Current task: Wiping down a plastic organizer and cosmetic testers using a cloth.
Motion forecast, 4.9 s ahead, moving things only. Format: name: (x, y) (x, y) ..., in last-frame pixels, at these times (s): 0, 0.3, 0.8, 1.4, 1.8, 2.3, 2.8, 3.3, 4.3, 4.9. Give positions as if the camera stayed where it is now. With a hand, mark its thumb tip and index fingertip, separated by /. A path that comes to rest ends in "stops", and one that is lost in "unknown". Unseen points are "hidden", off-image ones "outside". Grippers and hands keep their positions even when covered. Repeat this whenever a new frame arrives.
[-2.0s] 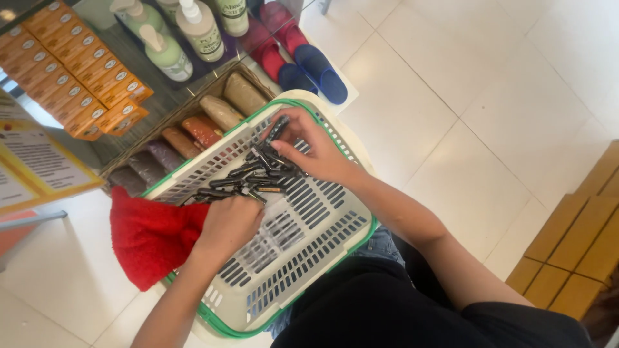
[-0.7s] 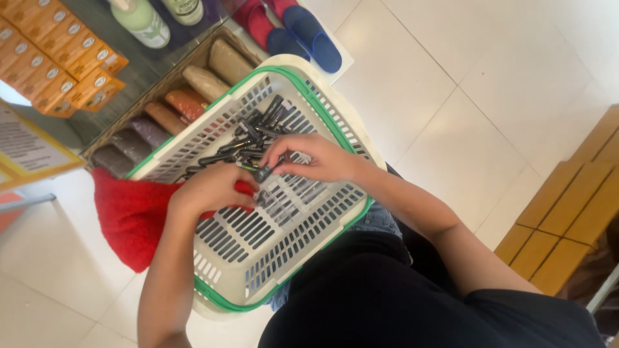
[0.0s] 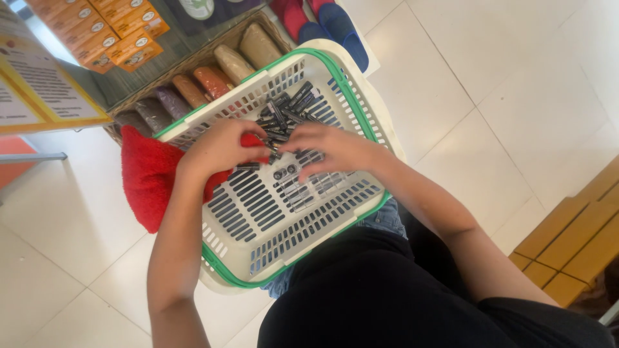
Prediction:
red cloth: (155, 176) (158, 176) (165, 168) (174, 169) (170, 168) (163, 174) (158, 173) (177, 169) (174, 164) (172, 166)
black cosmetic tester tube: hidden hidden (294, 99) (299, 109) (304, 106) (307, 96) (307, 100) (311, 78) (302, 110) (311, 73)
left hand: (268, 154)/(262, 138) (258, 103)/(242, 111) (244, 78)/(242, 58) (265, 92)/(271, 76) (260, 92)/(248, 71) (251, 92)/(237, 79) (249, 93)/(234, 79) (299, 112)/(301, 78) (287, 108)/(287, 89) (285, 114)/(265, 94)
right hand: (301, 176)/(280, 153) (279, 120)/(287, 113) (290, 115)/(285, 113) (296, 115)/(279, 105) (303, 112)/(296, 95) (304, 108)/(297, 85) (308, 114)/(298, 92) (310, 99)/(300, 75) (297, 119)/(283, 92) (301, 96)/(297, 77)

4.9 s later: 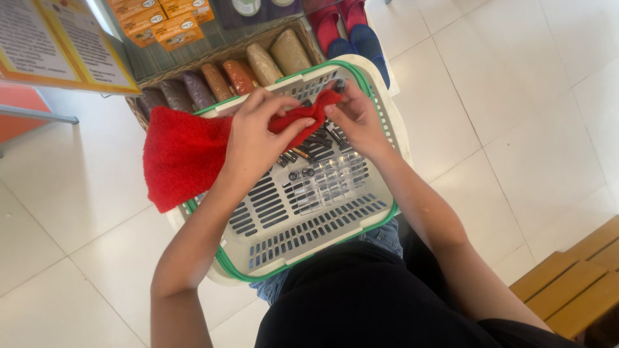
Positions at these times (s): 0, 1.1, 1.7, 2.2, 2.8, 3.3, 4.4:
black cosmetic tester tube: (339, 90) (317, 117) (313, 120) (324, 156) (315, 167) stops
black cosmetic tester tube: hidden hidden hidden hidden (286, 120) (290, 114) (293, 83)
left hand: (309, 123)/(294, 101) (276, 95)/(290, 94) (267, 91)/(271, 83) (251, 78)/(254, 70) (243, 70)/(244, 60) (241, 72)/(242, 61) (285, 105)/(286, 92)
right hand: (326, 109)/(324, 92) (323, 117)/(329, 102) (315, 138)/(309, 108) (321, 177)/(318, 160) (291, 129)/(283, 115) (298, 121)/(295, 119) (301, 111)/(298, 102)

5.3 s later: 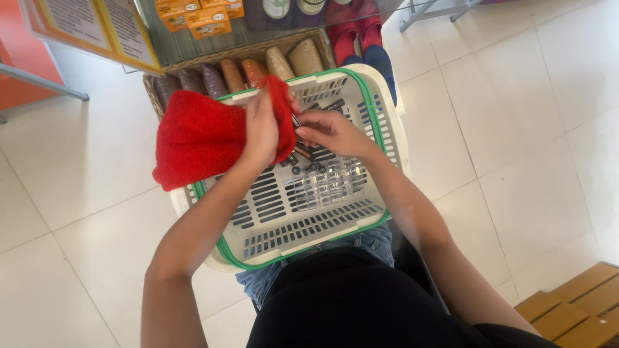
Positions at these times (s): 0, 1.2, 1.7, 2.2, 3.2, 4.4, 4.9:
red cloth: (206, 135) (196, 136) (197, 131) (196, 133) (198, 136) (193, 138) (189, 135)
black cosmetic tester tube: (296, 122) (334, 132) (329, 154) (323, 161) stops
black cosmetic tester tube: hidden hidden hidden (304, 115) hidden (296, 126) (330, 128)
left hand: (269, 83)/(287, 94) (284, 88)/(294, 93) (278, 81)/(288, 87) (274, 76)/(287, 84) (311, 115)/(304, 91) (287, 105)/(283, 107) (265, 86)/(264, 95)
right hand: (301, 131)/(292, 129) (342, 113)/(347, 104) (327, 172)/(328, 158) (311, 129)/(302, 115) (308, 110)/(302, 106) (299, 134)/(290, 122) (331, 143)/(319, 132)

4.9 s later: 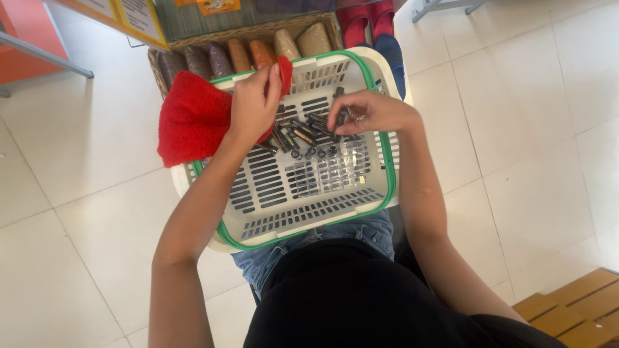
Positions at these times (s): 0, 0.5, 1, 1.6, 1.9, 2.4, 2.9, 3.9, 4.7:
black cosmetic tester tube: (340, 118) (347, 137) (343, 147) stops
black cosmetic tester tube: hidden hidden hidden (311, 106) (314, 111) (308, 117) (338, 119) (353, 138) (353, 138)
left hand: (278, 70)/(276, 80) (277, 70)/(275, 80) (277, 69)/(275, 80) (277, 70)/(276, 82) (298, 86)/(293, 72) (299, 83)/(298, 90) (261, 61)/(275, 77) (264, 63)/(272, 80) (269, 66)/(279, 72)
right hand: (340, 133)/(329, 121) (349, 156)/(339, 154) (323, 123)/(322, 117) (318, 113)/(321, 92) (314, 106)/(312, 99) (315, 119)/(308, 104) (340, 122)/(330, 104) (337, 132)/(333, 120) (328, 107)/(321, 93)

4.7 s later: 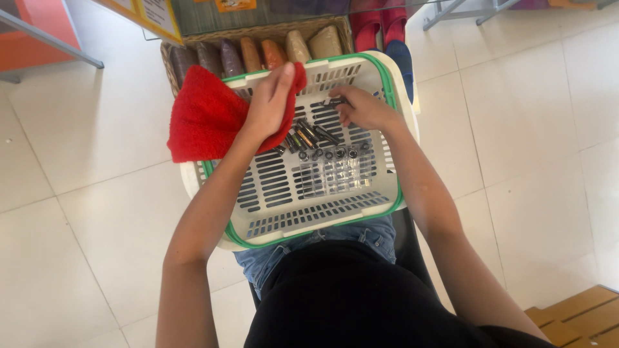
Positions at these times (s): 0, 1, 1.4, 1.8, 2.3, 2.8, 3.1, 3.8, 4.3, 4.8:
red cloth: (210, 114) (212, 115) (212, 106) (213, 108) (212, 101) (207, 105) (204, 104) (205, 105) (207, 103) (214, 102)
black cosmetic tester tube with white label: (334, 102) (341, 91) (327, 90) (315, 85) (315, 84) (311, 80) (314, 79) (321, 89) (321, 90) (353, 45)
left hand: (286, 67)/(294, 73) (315, 103)/(324, 78) (312, 102)/(308, 84) (303, 84)/(305, 82) (305, 83)/(308, 72) (300, 80)/(303, 69) (301, 81)/(306, 66) (319, 102)/(296, 78) (322, 103)/(292, 83) (250, 50)/(248, 54)
right hand: (339, 110)/(332, 96) (340, 97)/(329, 75) (328, 99)/(320, 75) (319, 88)/(316, 86) (326, 85)/(316, 91) (320, 89)/(307, 72) (324, 85)/(309, 72) (322, 92)/(308, 90) (325, 92)/(310, 90) (355, 65)/(344, 52)

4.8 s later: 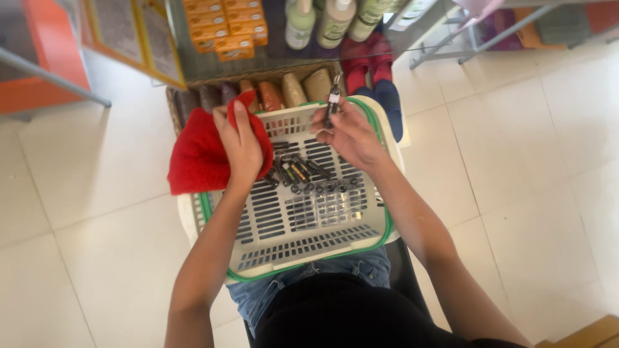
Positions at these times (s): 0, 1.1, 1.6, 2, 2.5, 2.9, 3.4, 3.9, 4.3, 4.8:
red cloth: (205, 152) (215, 155) (211, 160) (209, 159) (211, 160) (209, 160) (194, 161) (193, 161) stops
black cosmetic tester tube with white label: (333, 101) (313, 124) (316, 127) (316, 128) (325, 121) (320, 166) (326, 178) (298, 209) (292, 211) (292, 211)
left hand: (239, 105)/(238, 107) (277, 124)/(293, 130) (278, 126)/(294, 133) (281, 128)/(293, 137) (284, 130)/(293, 143) (315, 153)/(306, 139) (261, 121)/(262, 120) stops
right hand: (336, 117)/(326, 105) (305, 134)/(310, 117) (306, 135)/(316, 122) (306, 135)/(315, 124) (313, 132)/(321, 119) (304, 174)/(297, 163) (330, 194)/(318, 181) (300, 220)/(290, 214) (298, 221)/(283, 211) (297, 211)/(271, 208)

